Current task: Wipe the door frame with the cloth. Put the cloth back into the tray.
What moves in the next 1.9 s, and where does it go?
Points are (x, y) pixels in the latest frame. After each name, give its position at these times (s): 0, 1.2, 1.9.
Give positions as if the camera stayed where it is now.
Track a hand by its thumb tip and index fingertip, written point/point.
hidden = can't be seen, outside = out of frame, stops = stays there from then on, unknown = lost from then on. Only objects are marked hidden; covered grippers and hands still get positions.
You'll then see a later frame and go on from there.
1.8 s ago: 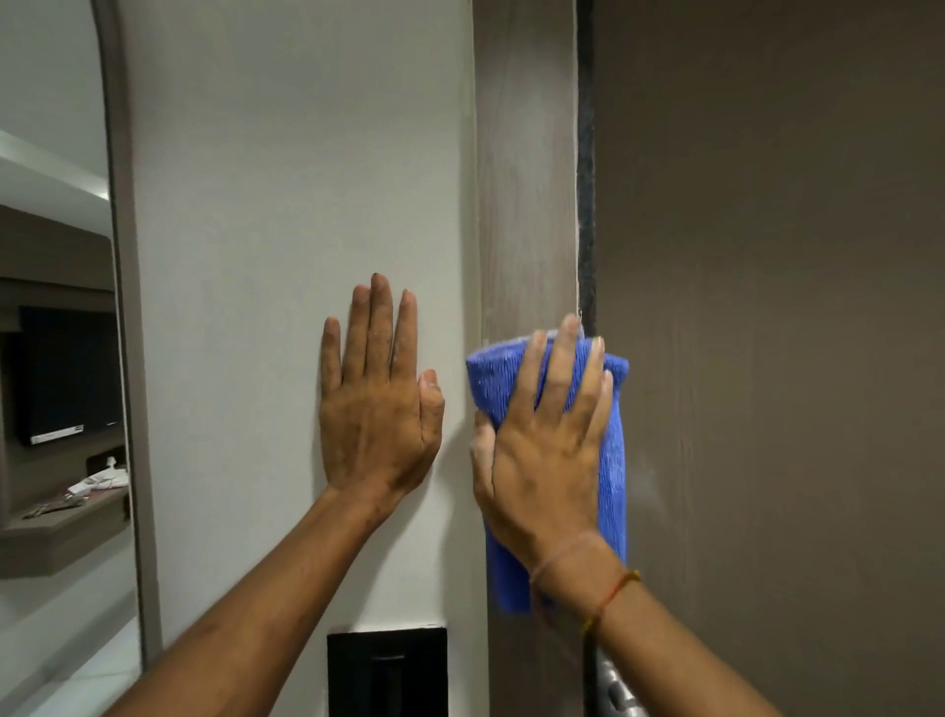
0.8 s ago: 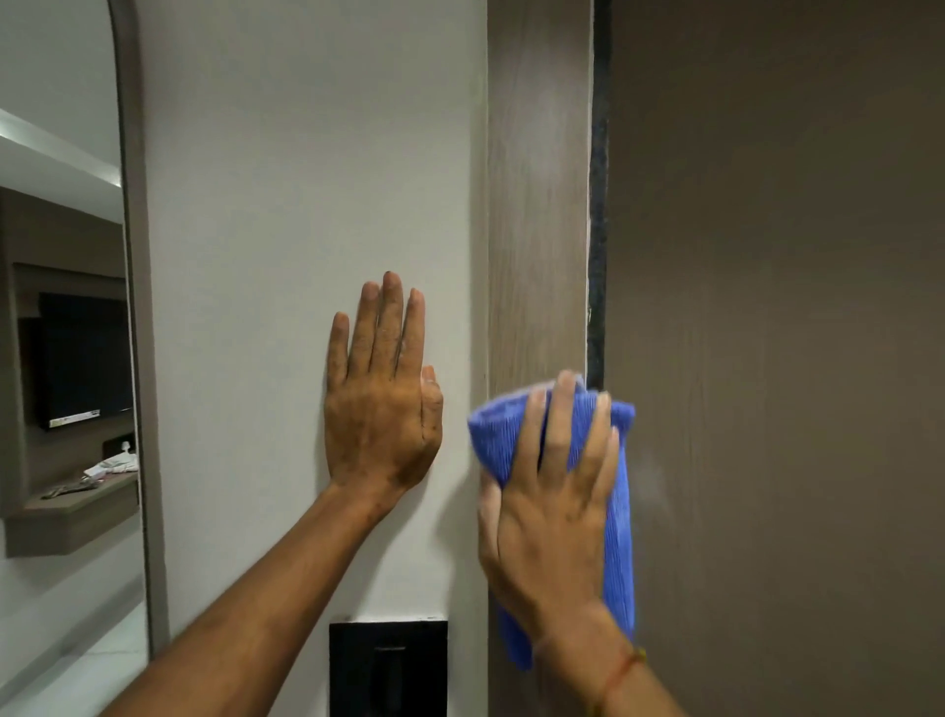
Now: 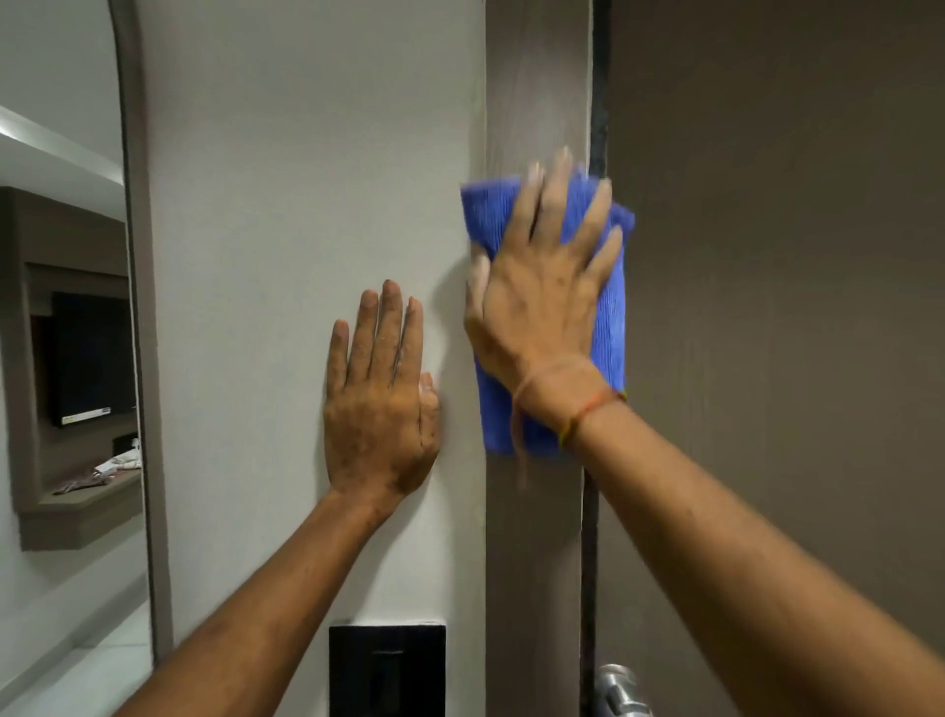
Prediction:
blue cloth: (549, 308) (655, 565) hidden
left hand: (419, 372)/(403, 301) (679, 684)/(652, 523) unknown
right hand: (482, 266)/(539, 186) (685, 480)/(696, 446) outside

